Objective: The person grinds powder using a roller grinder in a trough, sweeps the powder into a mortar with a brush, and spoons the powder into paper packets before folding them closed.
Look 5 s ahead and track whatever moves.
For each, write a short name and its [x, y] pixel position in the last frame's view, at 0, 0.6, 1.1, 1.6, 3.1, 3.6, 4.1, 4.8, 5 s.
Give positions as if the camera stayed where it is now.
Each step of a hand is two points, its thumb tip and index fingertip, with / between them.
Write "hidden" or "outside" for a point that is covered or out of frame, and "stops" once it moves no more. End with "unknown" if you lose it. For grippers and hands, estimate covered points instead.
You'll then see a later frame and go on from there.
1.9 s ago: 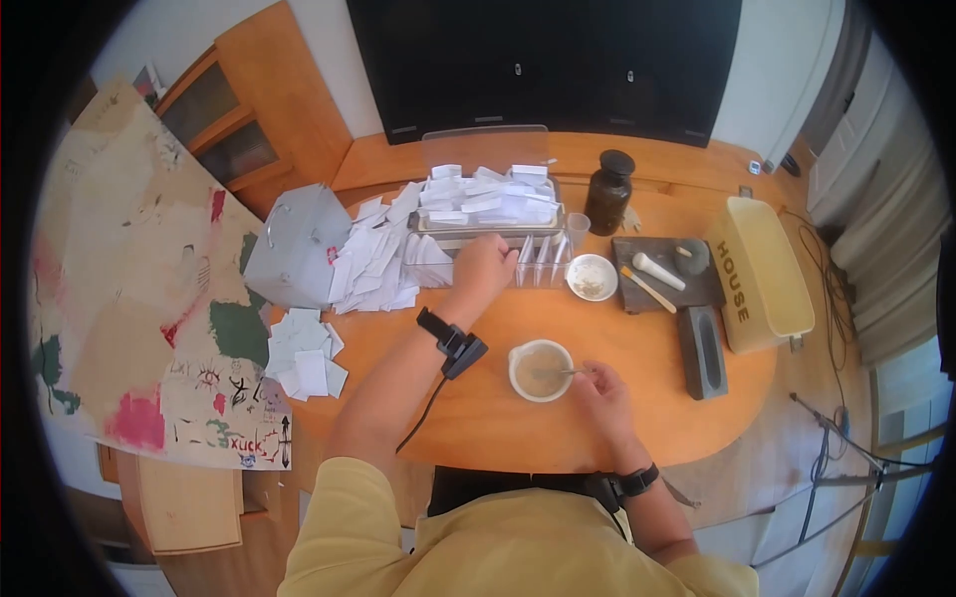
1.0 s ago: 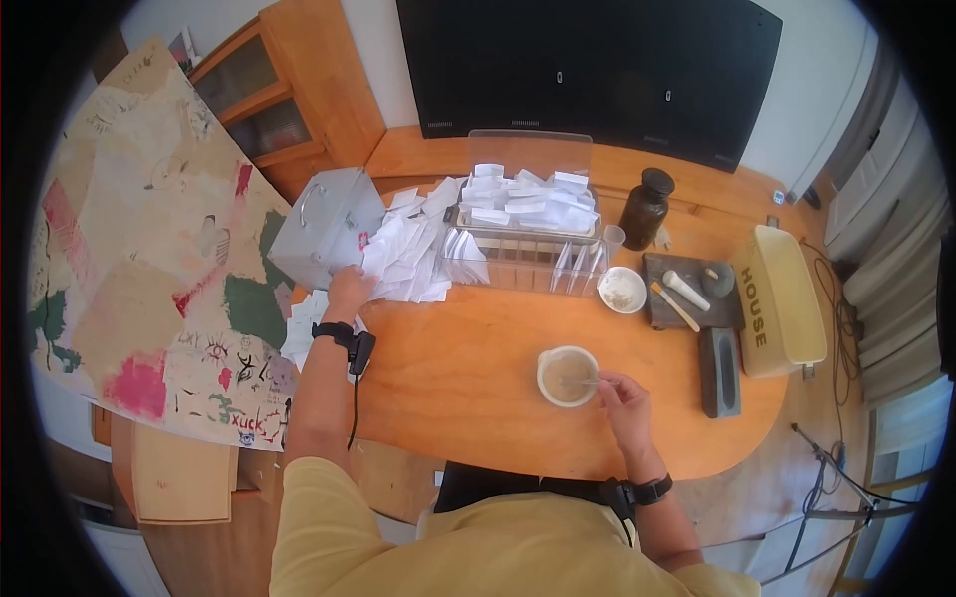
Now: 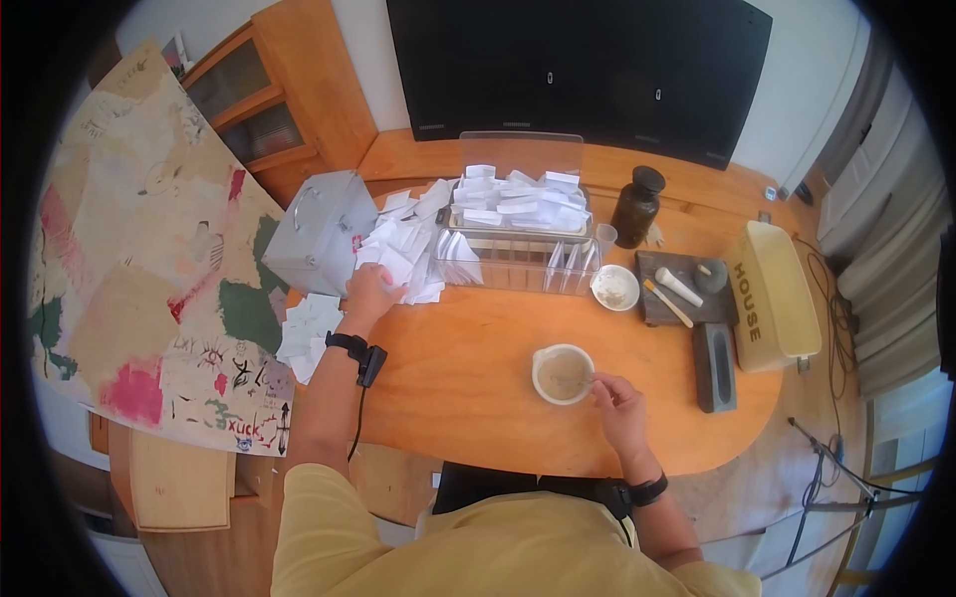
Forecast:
small metal spoon: [583, 381] [595, 374] [583, 356] [583, 358] [595, 380] [602, 370] [563, 375] [595, 381] [590, 383]
white paper packet: [388, 264] [456, 313] [538, 361] [539, 364] [517, 365] [527, 368] [534, 371] [517, 363] [522, 365]
left hand: [402, 292]/[386, 284] [462, 337]/[439, 294] [528, 385]/[523, 334] [533, 389]/[528, 338] [515, 383]/[507, 345] [524, 386]/[518, 349] [537, 391]/[526, 352] [520, 382]/[507, 344] [523, 384]/[512, 347]
right hand: [595, 384]/[592, 377] [614, 386]/[609, 377] [612, 362]/[603, 357] [612, 359]/[604, 354] [608, 378]/[600, 376] [624, 368]/[616, 368] [575, 377]/[568, 370] [612, 382]/[607, 378] [607, 380]/[598, 379]

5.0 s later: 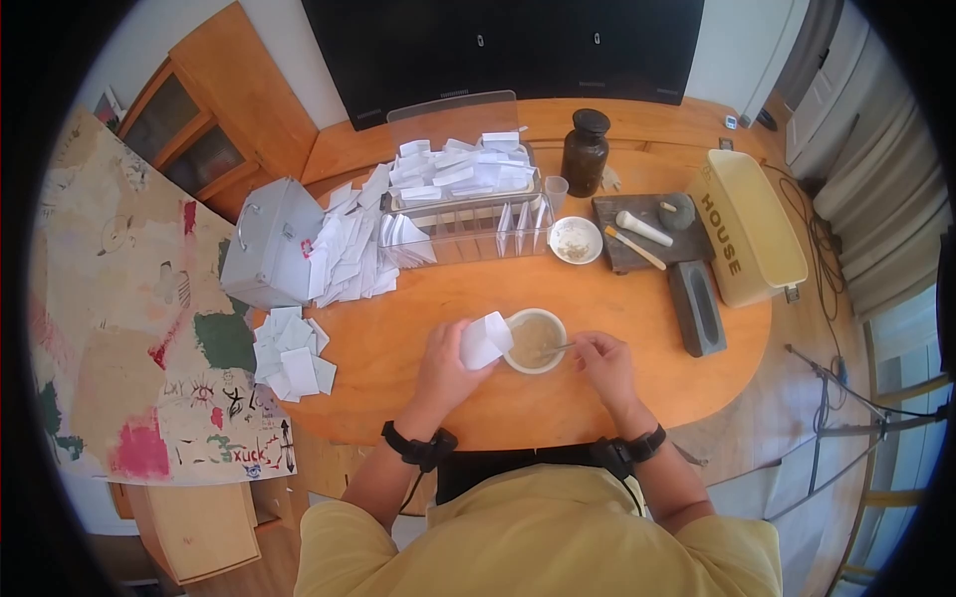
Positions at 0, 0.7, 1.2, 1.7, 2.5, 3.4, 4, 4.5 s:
small metal spoon: [563, 346] [537, 331] [512, 344] [555, 323] [537, 348] [547, 346] [554, 344] [568, 343]
white paper packet: [485, 340] [492, 345] [492, 346] [466, 330] [488, 320] [514, 355] [472, 217] [476, 200]
left hand: [491, 360]/[471, 323] [503, 363]/[482, 327] [510, 365]/[483, 326] [499, 353]/[460, 318] [513, 337]/[470, 306] [504, 334]/[501, 334] [453, 209]/[446, 207] [461, 185]/[459, 186]
right hand: [580, 340]/[571, 340] [567, 321]/[558, 321] [541, 361]/[524, 350] [586, 327]/[578, 323] [542, 340]/[547, 328] [528, 337]/[529, 338] [567, 343]/[568, 342] [590, 350]/[589, 353]

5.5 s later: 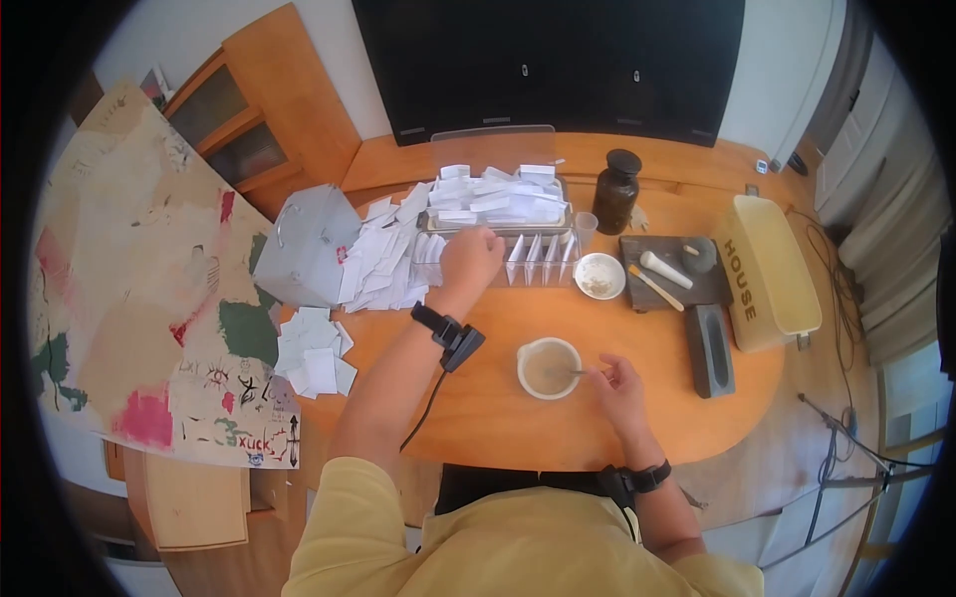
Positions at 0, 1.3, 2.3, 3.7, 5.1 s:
white paper packet: hidden [361, 270] [473, 346] [499, 370] [491, 365]
left hand: [497, 242]/[490, 244] [383, 288]/[368, 292] [479, 374]/[456, 328] [494, 393]/[485, 349] [491, 389]/[479, 346]
right hand: [591, 369]/[599, 360] [587, 375]/[583, 370] [596, 365]/[591, 360] [607, 365]/[599, 363] [592, 377]/[585, 380]

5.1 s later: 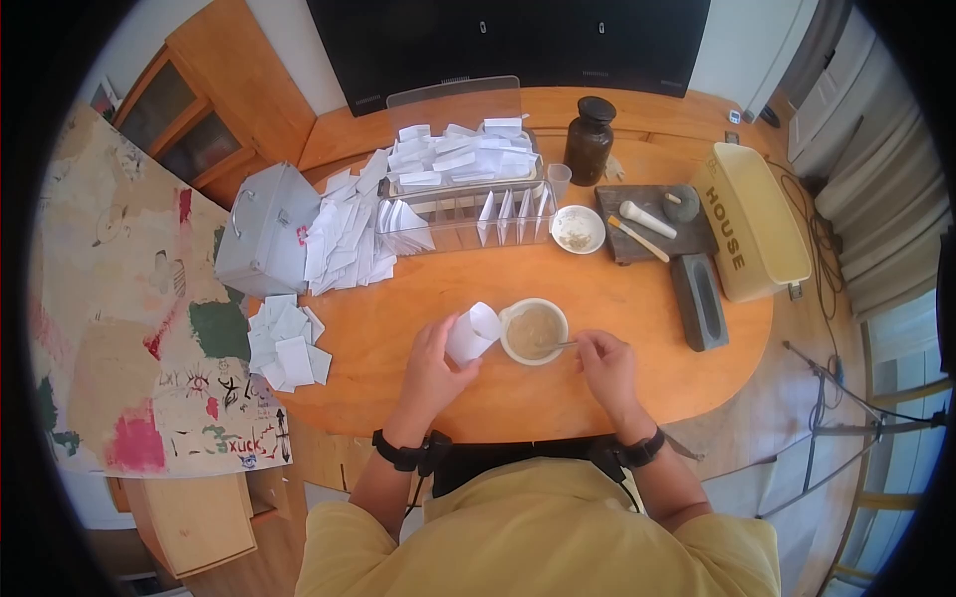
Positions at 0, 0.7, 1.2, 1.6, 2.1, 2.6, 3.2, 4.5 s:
small metal spoon: [563, 345] [561, 323] [539, 321] [558, 335] [583, 340] [583, 340] [583, 340] [611, 330]
white paper packet: [472, 334] [487, 340] [482, 336] [460, 317] [459, 315] [493, 321] [507, 360] [484, 196]
left hand: [475, 360]/[456, 316] [487, 366]/[472, 321] [487, 364]/[466, 320] [479, 344]/[442, 306] [485, 341]/[444, 307] [509, 345]/[476, 309] [492, 339]/[490, 336] [476, 187]/[472, 187]
right hand: [581, 338]/[574, 342] [588, 316]/[578, 318] [568, 337]/[561, 329] [581, 335]/[574, 329] [575, 334]/[585, 316] [505, 327]/[505, 333] [513, 344]/[514, 352] [591, 349]/[590, 346]

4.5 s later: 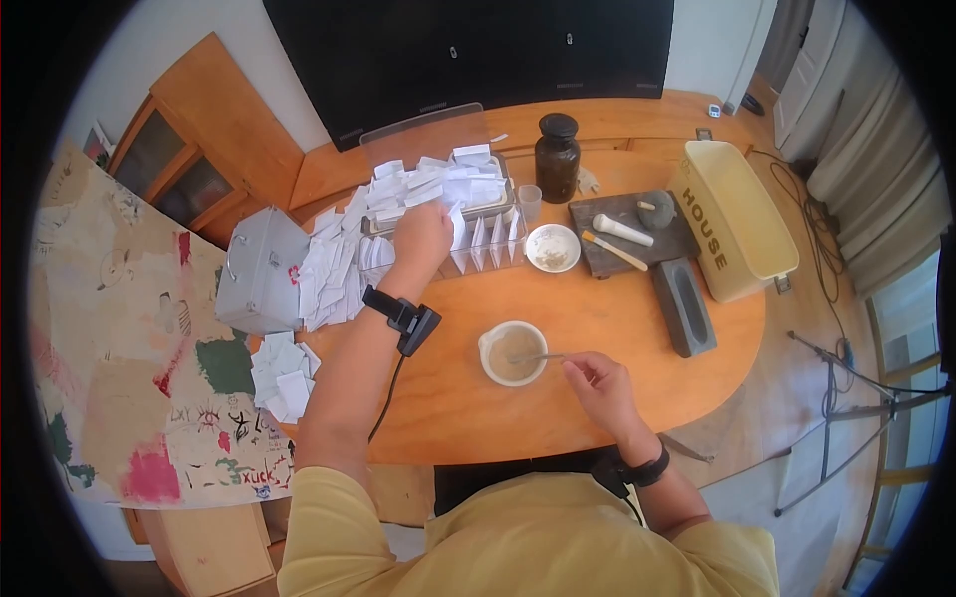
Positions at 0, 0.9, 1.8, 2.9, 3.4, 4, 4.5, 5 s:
small metal spoon: [544, 357] [513, 358] [489, 371] [491, 376] [491, 392] [473, 371] [490, 360] [494, 355]
white paper packet: hidden hidden hidden [317, 275] [324, 274] [446, 329] [487, 344] [468, 340]
left hand: [446, 218]/[442, 219] [400, 243]/[393, 247] [319, 301]/[307, 301] [339, 281]/[316, 293] [350, 288]/[311, 288] [453, 355]/[427, 307] [482, 371]/[468, 322] [470, 367]/[451, 322]
right hand: [567, 367]/[567, 363] [558, 350]/[559, 343] [556, 352]/[548, 349] [555, 355]/[548, 352] [554, 374]/[545, 366] [562, 342]/[552, 337] [560, 335]/[553, 330] [562, 328]/[550, 327]

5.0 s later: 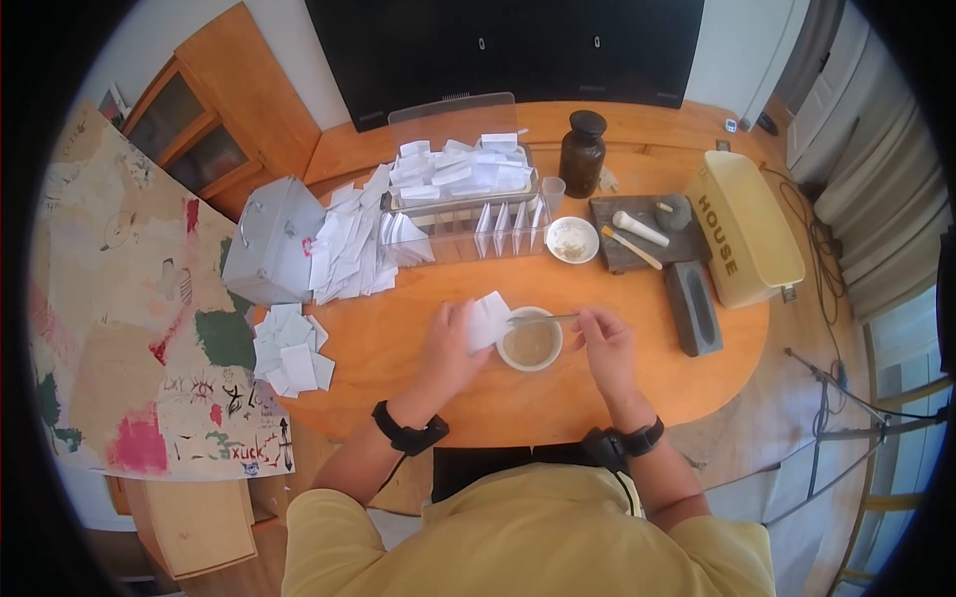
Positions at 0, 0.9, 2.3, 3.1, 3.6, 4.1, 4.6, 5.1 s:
small metal spoon: [544, 318] [552, 334] [555, 342] [533, 334] [553, 329] [555, 341] [556, 339] [521, 341]
white paper packet: [487, 321] [459, 333] [472, 340] [489, 349] [480, 345] [470, 344] [480, 348] [491, 352]
left hand: [486, 348]/[472, 301] [468, 358]/[441, 316] [476, 366]/[456, 321] [490, 373]/[475, 329] [483, 370]/[464, 327] [476, 369]/[455, 326] unknown
right hand: [582, 314]/[570, 313] [564, 345]/[557, 337] [571, 336]/[561, 340] [568, 319]/[557, 323] [565, 333]/[556, 329] [571, 335]/[562, 335] [587, 328]/[576, 330] [545, 335]/[537, 335]

